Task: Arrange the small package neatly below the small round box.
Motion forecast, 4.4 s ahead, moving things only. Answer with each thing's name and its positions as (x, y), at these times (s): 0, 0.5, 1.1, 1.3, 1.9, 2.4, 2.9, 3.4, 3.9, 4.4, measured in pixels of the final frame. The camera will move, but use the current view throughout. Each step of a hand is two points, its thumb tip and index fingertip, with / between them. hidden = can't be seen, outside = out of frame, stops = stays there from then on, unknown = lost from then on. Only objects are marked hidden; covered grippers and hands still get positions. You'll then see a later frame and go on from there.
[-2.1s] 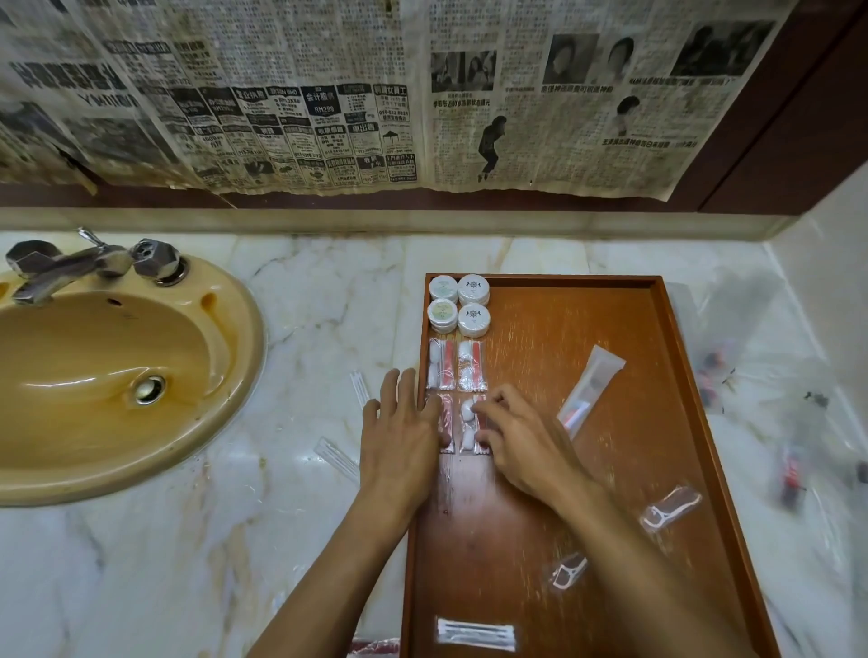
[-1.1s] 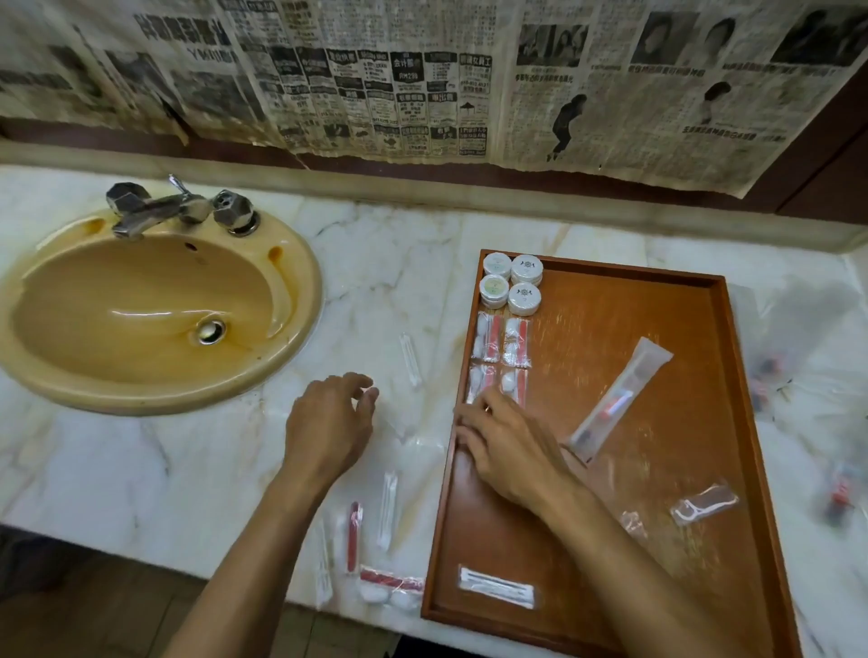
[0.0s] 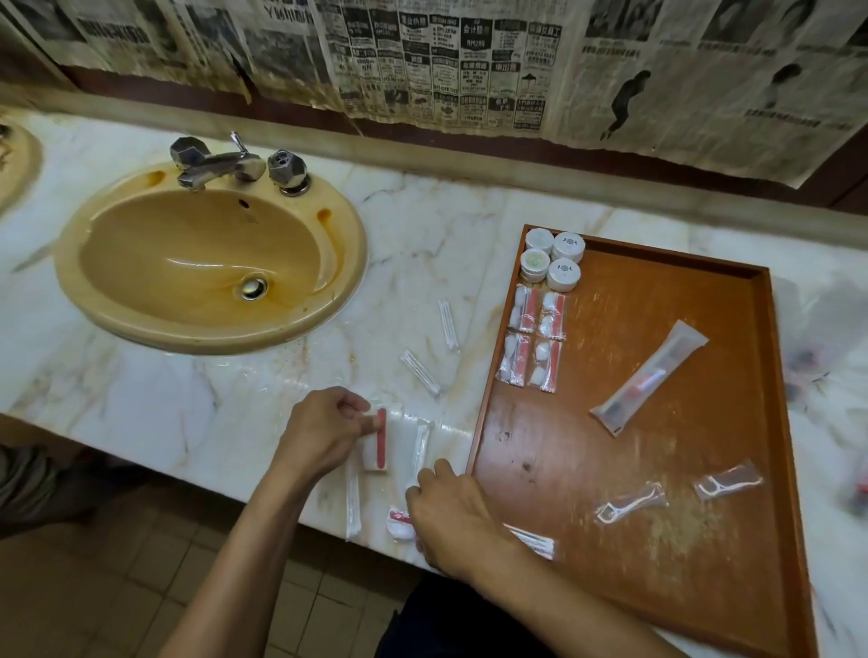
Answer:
small red-and-white cotton packet: (374, 440) (382, 415) (504, 416) (513, 417) (513, 421) (509, 416) (509, 417) (513, 416) (513, 417) (504, 416)
small red-and-white cotton packet: (403, 524) (401, 517) (548, 428) (549, 431) (537, 427) stops
left hand: (388, 412)/(368, 409) (385, 390)/(370, 388) (508, 390)/(492, 384) (517, 382)/(501, 376) (490, 417)/(492, 416) (476, 425)/(484, 406) (481, 428)/(489, 408) (495, 416)/(506, 385) (503, 414)/(513, 380) (482, 421)/(473, 399)
right hand: (427, 524)/(425, 497) (403, 529)/(406, 501) (551, 433)/(554, 440) (546, 433)/(556, 438) (537, 422)/(555, 430) (546, 421)/(562, 418) (531, 445)/(534, 402) (529, 442)/(533, 401) (529, 446)/(534, 402) (522, 505)/(520, 497)

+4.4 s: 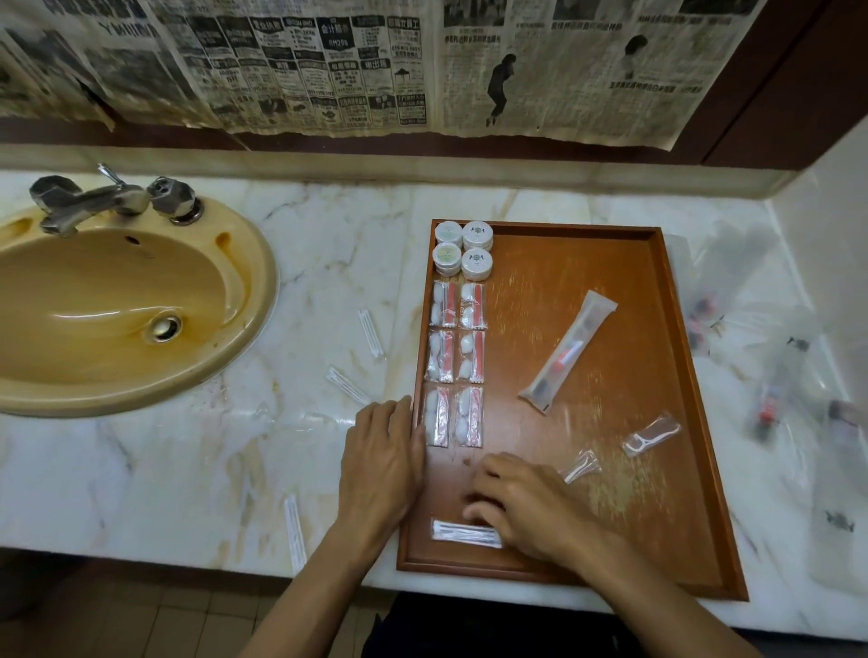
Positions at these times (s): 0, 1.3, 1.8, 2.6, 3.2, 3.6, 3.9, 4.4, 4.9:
clear packet of cotton swabs: (467, 535) (444, 458) (443, 458) (455, 460) stops
clear packet of cotton swabs: (350, 387) (350, 387) (350, 387) (343, 385) (337, 383) (431, 451) (466, 504) (470, 500) (467, 485)
clear packet of cotton swabs: (370, 332) (370, 332) (370, 332) (370, 332) (362, 324) (465, 366) (521, 406) (510, 424) (508, 428)
left hand: (413, 427)/(404, 405) (415, 445)/(409, 445) (416, 445)/(410, 446) (330, 376)/(330, 396) (327, 382)/(339, 384) (422, 442)/(429, 438) (435, 503)/(454, 498) (460, 509)/(449, 506) (430, 504)/(440, 496)
right hand: (462, 503)/(462, 494) (467, 481)/(457, 470) (469, 482)/(458, 468) (384, 323)/(381, 320) (377, 331)/(377, 332) (460, 370)/(461, 368) (525, 411)/(518, 398) (518, 432)/(516, 423) (513, 434)/(510, 427)

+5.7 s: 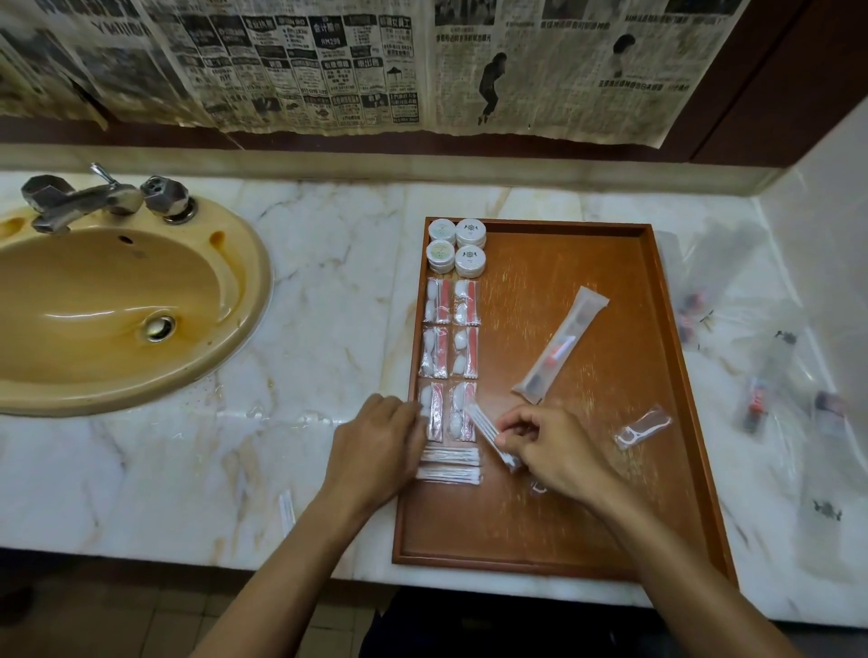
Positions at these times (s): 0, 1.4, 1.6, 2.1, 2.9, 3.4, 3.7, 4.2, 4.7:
clear packet of cotton swabs: (492, 436) (437, 503) (435, 498) (432, 497) (431, 495) (464, 497) stops
clear packet of cotton swabs: (287, 513) (287, 513) (287, 513) (287, 513) (287, 513) (287, 513) (287, 513) (273, 521) (311, 493)
clear packet of cotton swabs: (353, 470) (353, 470) (353, 470) (353, 470) (353, 470) (353, 470) (353, 470) (347, 485) (376, 418)
left hand: (422, 421)/(414, 420) (422, 372)/(408, 374) (421, 373)/(409, 374) (424, 373)/(409, 372) (425, 373)/(410, 371) (362, 353)/(355, 349) (288, 446)/(273, 458) (292, 511)/(282, 529) (318, 471)/(316, 472)
right hand: (497, 438)/(492, 434) (480, 526)/(467, 514) (476, 521)/(466, 512) (468, 522)/(442, 494) (459, 526)/(438, 502) (457, 525)/(435, 492) (407, 459)/(381, 446) (343, 462)/(343, 458) (401, 401)/(387, 406)

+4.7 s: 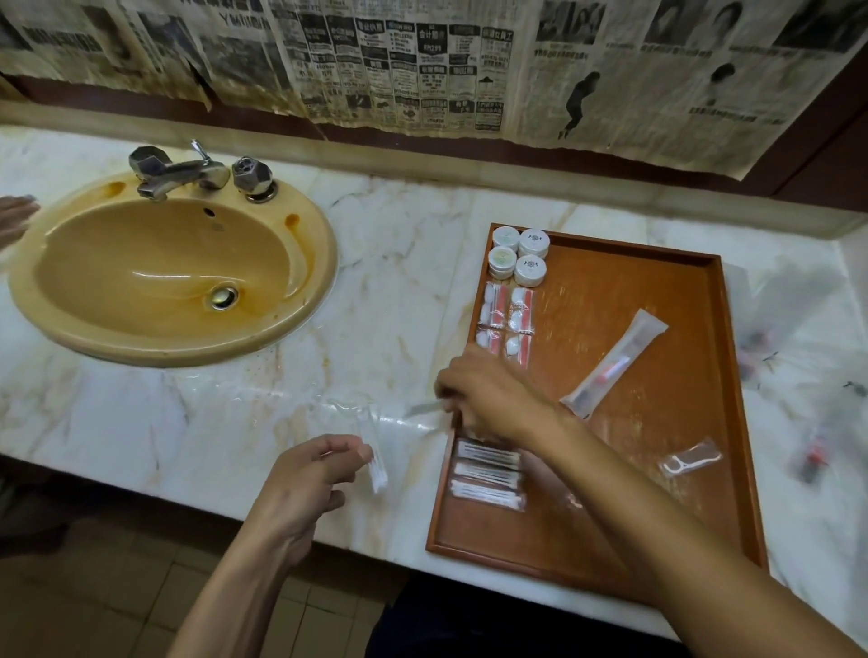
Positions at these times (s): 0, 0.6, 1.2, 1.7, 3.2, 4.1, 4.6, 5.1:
clear packet of cotton swabs: (376, 465) (519, 515) (510, 534) (505, 527) (497, 523) (496, 521) (472, 514) (472, 514)
clear packet of cotton swabs: (427, 408) (565, 421) (549, 422) (541, 425) (538, 429) (536, 430) (540, 436) (523, 463)
left hand: (372, 448)/(369, 449) (502, 504)/(506, 502) (469, 539)/(473, 536) (450, 541)/(461, 538) (460, 549)/(486, 528) (464, 537)/(481, 527) (479, 478)/(477, 466) (475, 367)/(456, 368)
right hand: (454, 396)/(440, 398) (576, 432)/(566, 425) (564, 428)/(555, 422) (562, 434)/(550, 427) (556, 438)/(546, 431) (553, 439)/(545, 435) (551, 444)/(545, 433) (537, 469)/(526, 454)

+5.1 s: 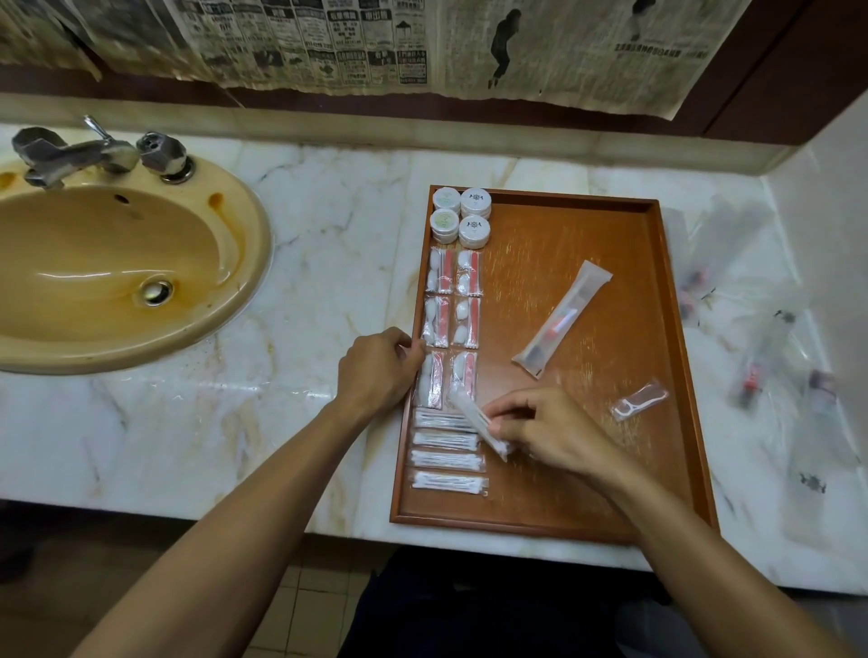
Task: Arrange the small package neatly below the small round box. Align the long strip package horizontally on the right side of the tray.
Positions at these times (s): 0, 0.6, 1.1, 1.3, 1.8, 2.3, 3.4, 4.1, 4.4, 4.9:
clear packet of cotton swabs: (480, 425) (434, 503) (429, 503) (428, 501) (427, 498) (442, 499) stops
long frosted toothbrush package: (562, 319) (562, 319) (562, 319) (562, 319) (562, 319) (562, 319) (578, 314) (626, 289) (618, 288) (604, 297)
left hand: (424, 335)/(407, 338) (424, 338)/(406, 343) (426, 339)/(407, 343) (426, 340)/(407, 342) (424, 339)/(406, 343) (431, 327)/(413, 320) (562, 333)/(545, 336) (578, 302)/(550, 276) (525, 268)/(537, 302) (532, 286)/(532, 306)
right hand: (492, 428)/(479, 416) (459, 494)/(452, 495) (447, 499)/(444, 500) (451, 521)/(447, 514) (458, 535)/(451, 518) (474, 435)/(469, 428) (602, 336)/(599, 328) (664, 285)/(650, 289) (659, 290)/(641, 289) (635, 306)/(629, 298)

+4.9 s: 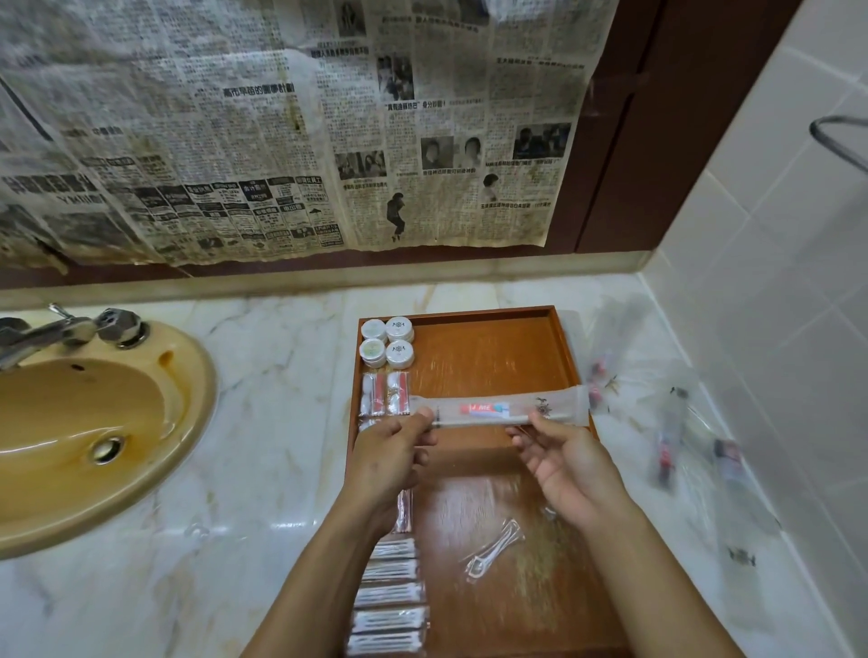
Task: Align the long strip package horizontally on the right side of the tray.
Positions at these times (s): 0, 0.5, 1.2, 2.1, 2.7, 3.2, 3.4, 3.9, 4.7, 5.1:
long frosted toothbrush package: (498, 408) (494, 412) (496, 411) (489, 409) (488, 401) (484, 340) (491, 330) (489, 327) (491, 325) (512, 316)
left hand: (430, 409)/(436, 426) (418, 403)/(430, 408) (419, 399)/(430, 408) (409, 396)/(423, 403) (409, 395)/(417, 412) (422, 336)/(435, 347) (433, 325)/(443, 338) (445, 321)/(451, 341) (442, 322)/(444, 336) (487, 315)/(477, 312)
right hand: (521, 415)/(515, 408) (531, 412)/(525, 414) (537, 417)/(536, 418) (563, 402)/(561, 409) (577, 395)/(561, 404) (560, 326)/(552, 339) (553, 317)/(553, 329) (556, 317)/(559, 325) (553, 311)/(562, 314) (590, 338)/(597, 336)

